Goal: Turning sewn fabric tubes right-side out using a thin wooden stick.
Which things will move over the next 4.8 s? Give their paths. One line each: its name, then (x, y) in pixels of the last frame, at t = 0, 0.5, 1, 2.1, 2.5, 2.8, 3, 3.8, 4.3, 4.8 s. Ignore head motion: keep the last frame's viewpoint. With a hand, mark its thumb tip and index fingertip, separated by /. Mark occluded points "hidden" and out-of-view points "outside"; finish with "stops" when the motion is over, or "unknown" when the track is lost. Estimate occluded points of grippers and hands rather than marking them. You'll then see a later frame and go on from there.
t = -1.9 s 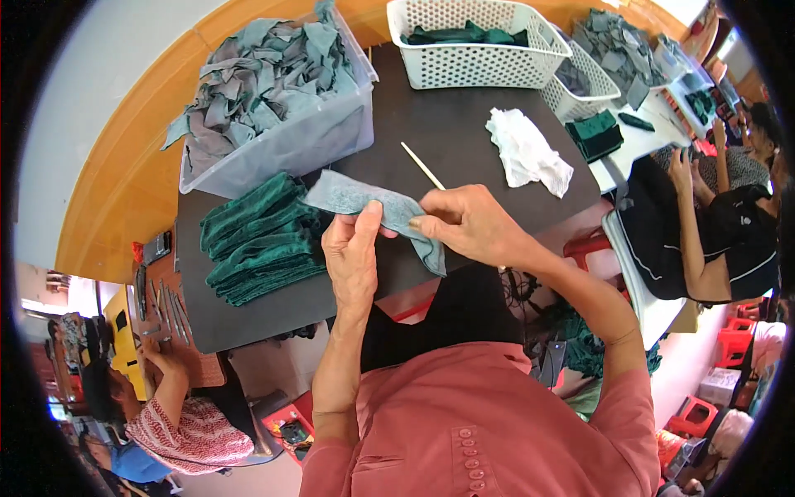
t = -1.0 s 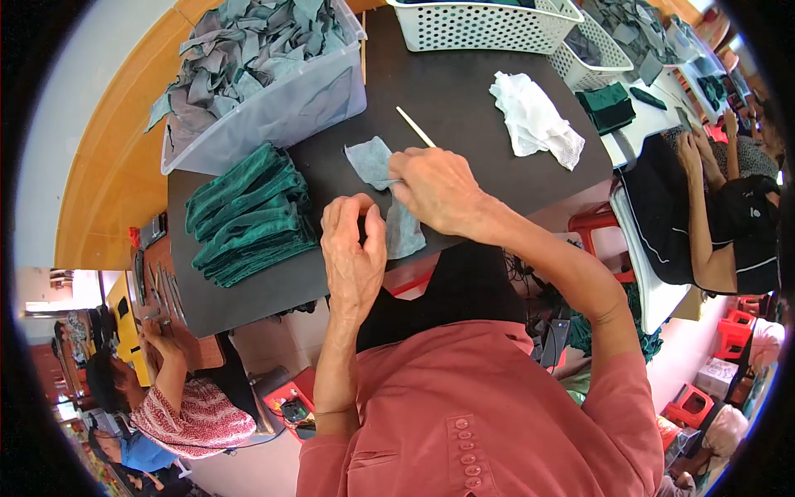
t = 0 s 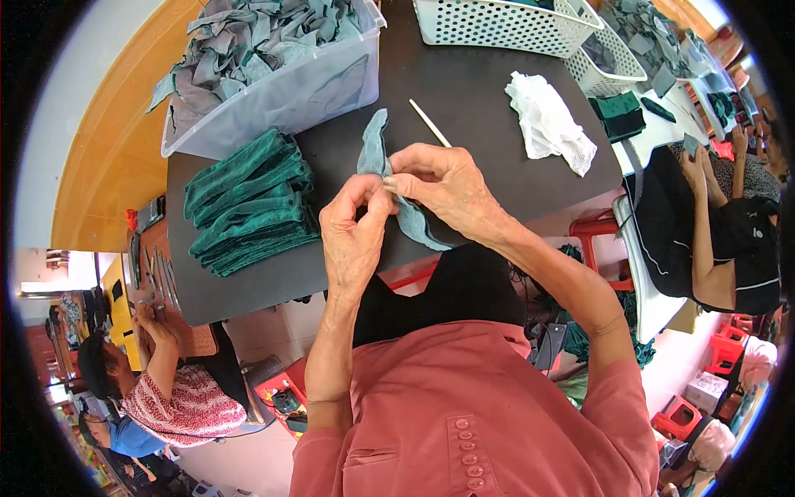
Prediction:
green velvet fabric tube with grey reverse: (390, 186) (390, 190) (391, 191) (429, 188) (423, 203) (423, 204) (424, 203) (426, 200) (424, 195) (443, 238)
thin wooden stick: (443, 140) (443, 140) (443, 140) (443, 140) (443, 140) (443, 140) (443, 140) (461, 127) (506, 256) (456, 144)
left hand: (384, 188)/(390, 191) (381, 189)/(385, 203) (383, 197)/(389, 192) (415, 200)/(417, 223) (400, 186)/(409, 212) (410, 195)/(421, 202) (398, 174)/(413, 195) (395, 179)/(408, 204) (394, 163)/(412, 184) (416, 205)/(419, 237)
right hand: (395, 176)/(387, 176) (402, 180)/(395, 183) (392, 183)/(403, 187) (405, 156)/(409, 110) (404, 176)/(410, 155) (407, 177)/(421, 158) (406, 176)/(421, 154) (407, 175)/(416, 149) (404, 167)/(413, 147) (415, 197)/(418, 176)

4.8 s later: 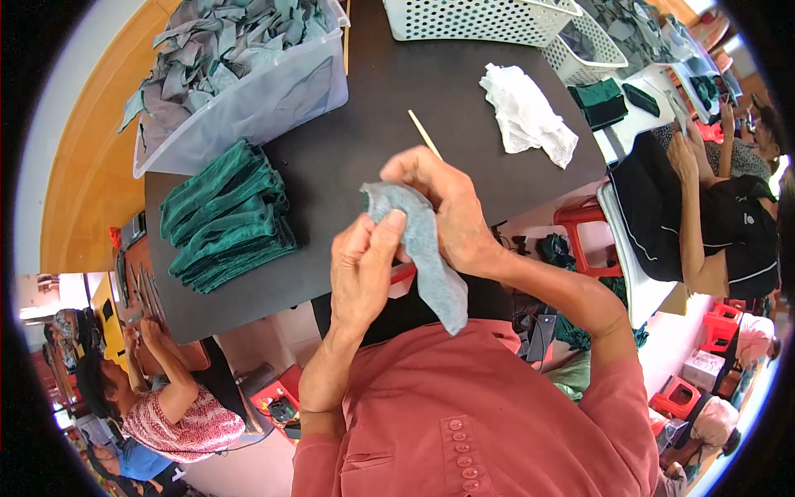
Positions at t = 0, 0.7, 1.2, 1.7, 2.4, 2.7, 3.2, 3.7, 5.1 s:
green velvet fabric tube with grey reverse: (422, 242) (421, 201) (417, 215) (418, 217) (418, 203) (410, 188) (410, 172) (399, 177) (401, 200)
thin wooden stick: (431, 144) (483, 126) stops
left hand: (392, 210)/(397, 242) (397, 193)/(413, 212) (395, 204)/(403, 224) (385, 197)/(390, 212) (379, 188)/(366, 167) (423, 210)/(382, 162) (388, 177)/(388, 165) (389, 172)/(382, 161) (345, 216)/(352, 203)
right hand: (391, 201)/(392, 180) (397, 182)/(400, 156) (397, 197)/(392, 169) (397, 200)/(394, 171) (395, 186)/(388, 160) (397, 161)/(402, 137) (404, 177)/(407, 161) (411, 188)/(402, 183) (397, 221)/(411, 269)

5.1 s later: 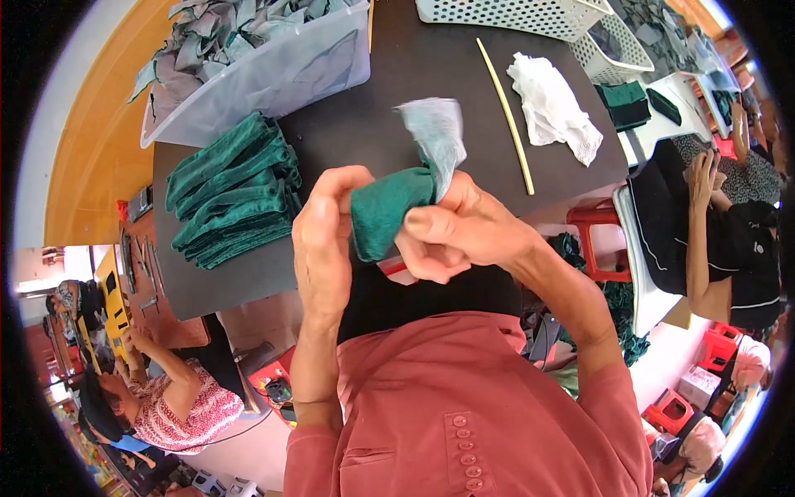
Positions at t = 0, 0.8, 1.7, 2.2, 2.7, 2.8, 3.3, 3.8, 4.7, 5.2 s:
green velvet fabric tube with grey reverse: (416, 184) (422, 185) (391, 195) (379, 194) (390, 183) (398, 171) (394, 177) (395, 157) (387, 160) (389, 160)
left hand: (355, 198)/(364, 184) (387, 219)/(385, 229) (358, 211)/(356, 176) (351, 195)/(283, 152) (370, 162)/(350, 138) (381, 179)/(364, 156) (381, 180)/(382, 178) (403, 184)/(398, 168) (383, 189)/(382, 174) (399, 201)/(405, 188)
right hand: (411, 206)/(423, 258) (408, 242)/(423, 246) (407, 197)/(394, 203) (410, 181)/(396, 199) (405, 184)/(395, 178) (414, 172)/(405, 165) (408, 191)/(396, 165) (408, 161)/(403, 152) (400, 161)/(409, 152) (411, 141)/(405, 132)

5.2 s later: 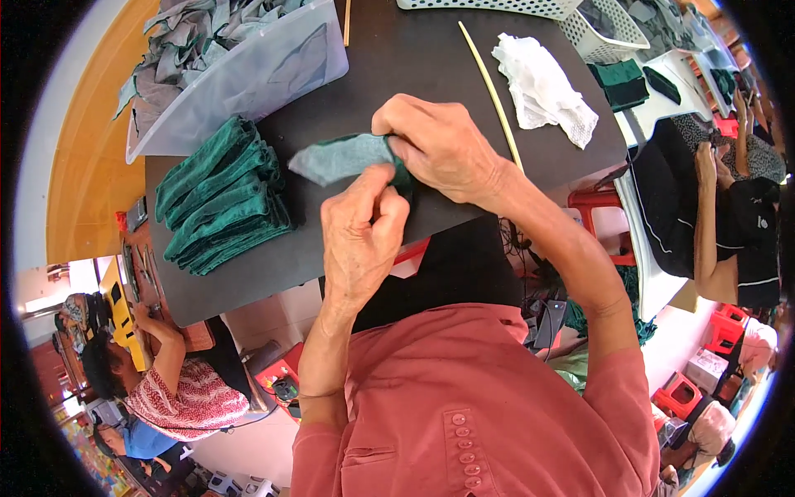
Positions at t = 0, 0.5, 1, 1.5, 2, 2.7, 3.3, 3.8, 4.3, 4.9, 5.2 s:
green velvet fabric tube with grey reverse: (373, 154) (398, 154) (417, 142) (418, 139) (416, 145) (419, 152) (416, 161) (417, 163) (419, 166) (414, 122) (409, 132)
left hand: (385, 196)/(391, 182) (348, 127)/(381, 115) (405, 136)/(425, 154) (396, 127)/(414, 146) (381, 126)/(399, 151) (386, 133)/(410, 146) (378, 138)/(401, 155) (370, 126)/(393, 141) (372, 136)/(396, 150) (395, 145)/(392, 130) (387, 145)/(387, 131)
right hand: (395, 133)/(387, 125) (386, 133)/(389, 98) (406, 124)/(405, 94) (418, 125)/(408, 98) (404, 131)/(405, 98) (395, 138)/(409, 109) (388, 146)/(407, 123) (387, 149)/(398, 123) (387, 152)/(394, 127) (417, 122)/(420, 100) (411, 129)/(417, 108)

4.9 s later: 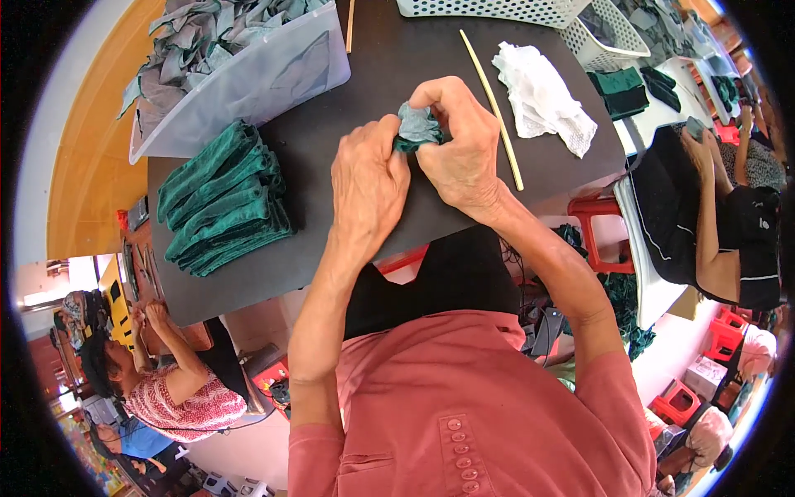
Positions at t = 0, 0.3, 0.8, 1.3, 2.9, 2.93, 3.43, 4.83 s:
green velvet fabric tube with grey reverse: (417, 129) (412, 139) (415, 130) (426, 127) (428, 133) (428, 133) (436, 136) (424, 139)
left hand: (398, 152)/(396, 137) (390, 152)/(390, 137) (400, 150)/(390, 150) (408, 144)/(403, 146) (406, 140)/(401, 145) (406, 140)/(401, 145) (417, 143)/(409, 148) (416, 153)/(415, 137)
right hand: (420, 129)/(423, 108) (414, 136)/(421, 115) (414, 131)/(420, 108) (420, 131)/(425, 107) (421, 131)/(419, 114) (421, 132)/(418, 115) (431, 144)/(432, 123) (428, 139)/(426, 120)

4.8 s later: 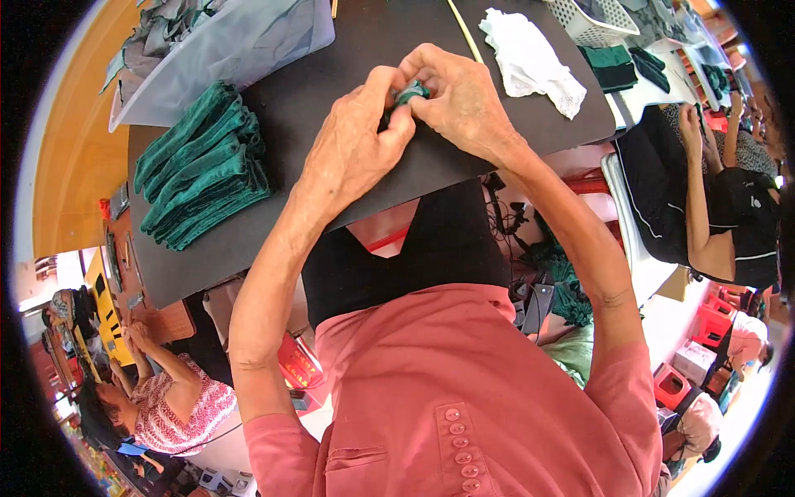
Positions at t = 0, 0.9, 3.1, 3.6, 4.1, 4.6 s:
green velvet fabric tube with grey reverse: (409, 96) (387, 140) (362, 122) (401, 132) (410, 130) (408, 124)
left hand: (401, 108)/(399, 92) (404, 131)/(401, 103) (291, 181)/(315, 176) (337, 183)/(329, 149) (391, 216)/(389, 191) (395, 220)/(397, 186)
right hand: (413, 98)/(411, 78) (424, 116)/(380, 110) (411, 84)/(415, 98) (392, 55)/(381, 55) (404, 43)/(409, 49) (455, 30)/(458, 17)

